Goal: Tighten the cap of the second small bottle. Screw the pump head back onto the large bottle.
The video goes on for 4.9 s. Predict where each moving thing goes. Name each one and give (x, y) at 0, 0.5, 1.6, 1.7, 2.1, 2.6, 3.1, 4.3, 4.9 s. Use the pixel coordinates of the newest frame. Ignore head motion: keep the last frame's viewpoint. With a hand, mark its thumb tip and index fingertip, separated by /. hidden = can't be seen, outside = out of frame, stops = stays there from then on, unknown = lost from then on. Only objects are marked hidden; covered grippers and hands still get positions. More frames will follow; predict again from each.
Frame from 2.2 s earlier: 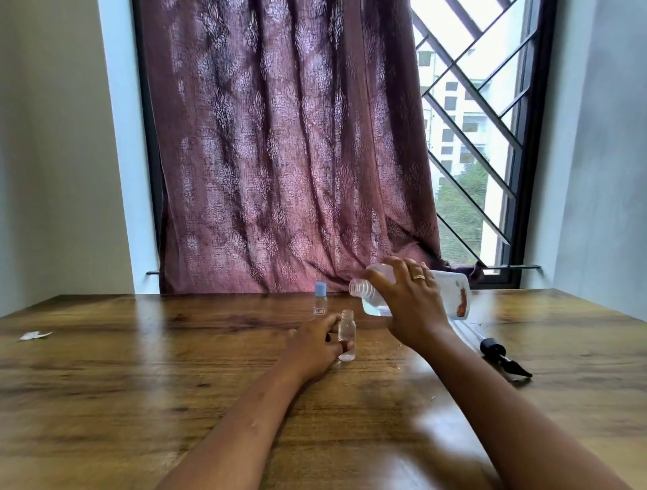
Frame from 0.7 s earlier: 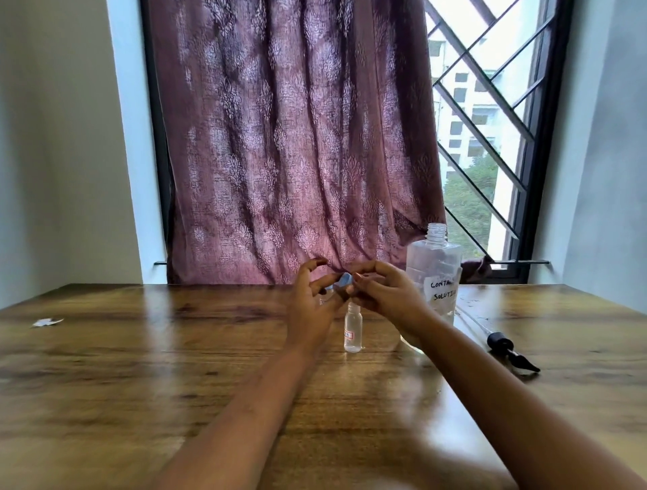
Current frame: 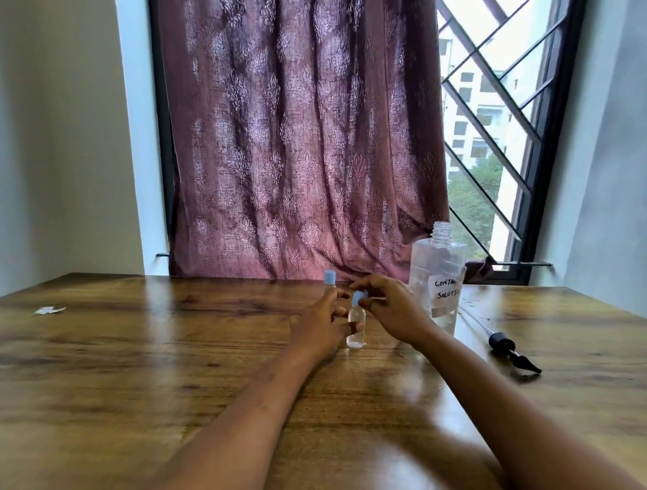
small clear bottle: (356, 327) (357, 327) (358, 327) (360, 328) (358, 327) (359, 329) (361, 328) (314, 304) (328, 299)
small clear bottle: (330, 290) (330, 290) (330, 290) (330, 290) (330, 290) (330, 290) (330, 290) (330, 290) (341, 280)
small light blue cap: (359, 298) (360, 295) (359, 299) (364, 298) (360, 298) (360, 303) (362, 302) (298, 292) (329, 278)
left hand: (371, 325)/(359, 296) (364, 320)/(357, 304) (366, 322)/(360, 303) (373, 323)/(365, 303) (364, 320)/(358, 302) (368, 323)/(360, 306) (368, 323)/(361, 305) (317, 296)/(299, 293) (323, 290)/(305, 264)
right hand: (361, 301)/(351, 288) (353, 296)/(360, 291) (354, 302)/(349, 290) (350, 301)/(361, 296) (356, 303)/(352, 288) (363, 313)/(341, 296) (364, 306)/(349, 291) (354, 310)/(352, 290) (336, 292)/(346, 280)

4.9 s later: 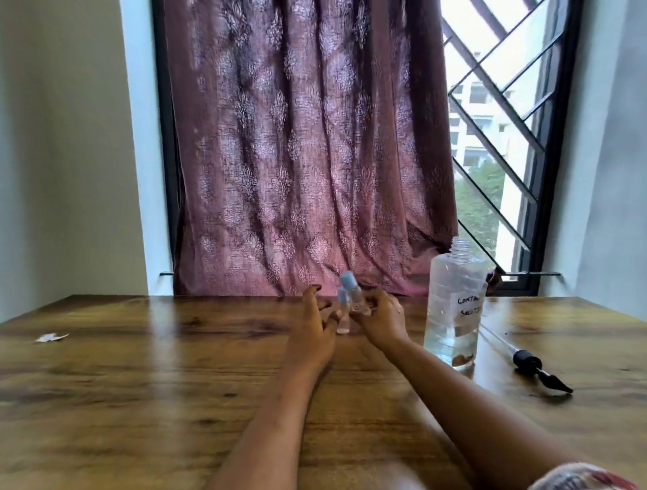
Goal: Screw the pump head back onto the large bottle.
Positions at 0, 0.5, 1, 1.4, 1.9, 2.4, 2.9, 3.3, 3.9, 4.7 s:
large clear labeled bottle: (455, 307) (455, 307) (455, 307) (455, 307) (458, 309) (439, 309) (438, 308) (446, 313) (446, 312) (452, 312)
small clear bottle: (357, 299) (370, 313) stops
black pump head with tube: (527, 362) (527, 362) (527, 362) (534, 332) (544, 289) (605, 122) (573, 112) (454, 231) (455, 237) (466, 239)
left hand: (340, 310)/(320, 283) (349, 329)/(341, 307) (369, 336)/(364, 306) (459, 330)/(406, 287) (469, 332)/(435, 308) (447, 329)/(427, 307) (447, 330)/(425, 306) (467, 337)/(433, 300) (466, 329)/(432, 291) (471, 330)/(437, 290)
right hand: (352, 311)/(361, 298) (360, 325)/(378, 319) (401, 333)/(390, 332) (518, 371)/(507, 357) (518, 303)/(533, 278) (589, 120)/(584, 125) (557, 104)/(547, 116) (439, 241)/(446, 234) (424, 241)/(442, 224) (444, 243)/(461, 234)

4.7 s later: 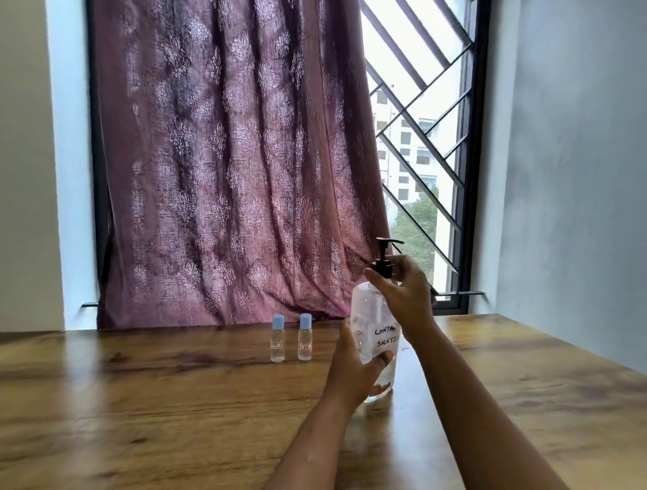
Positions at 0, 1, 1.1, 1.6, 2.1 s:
left hand: (391, 352)/(362, 315) (390, 353)/(363, 315) (393, 356)/(365, 315) (390, 356)/(366, 318) (371, 347)/(360, 334)
right hand: (363, 271)/(379, 262) (374, 273)/(378, 262) (371, 272)/(382, 261) (370, 273)/(375, 263) (374, 346)/(371, 305)

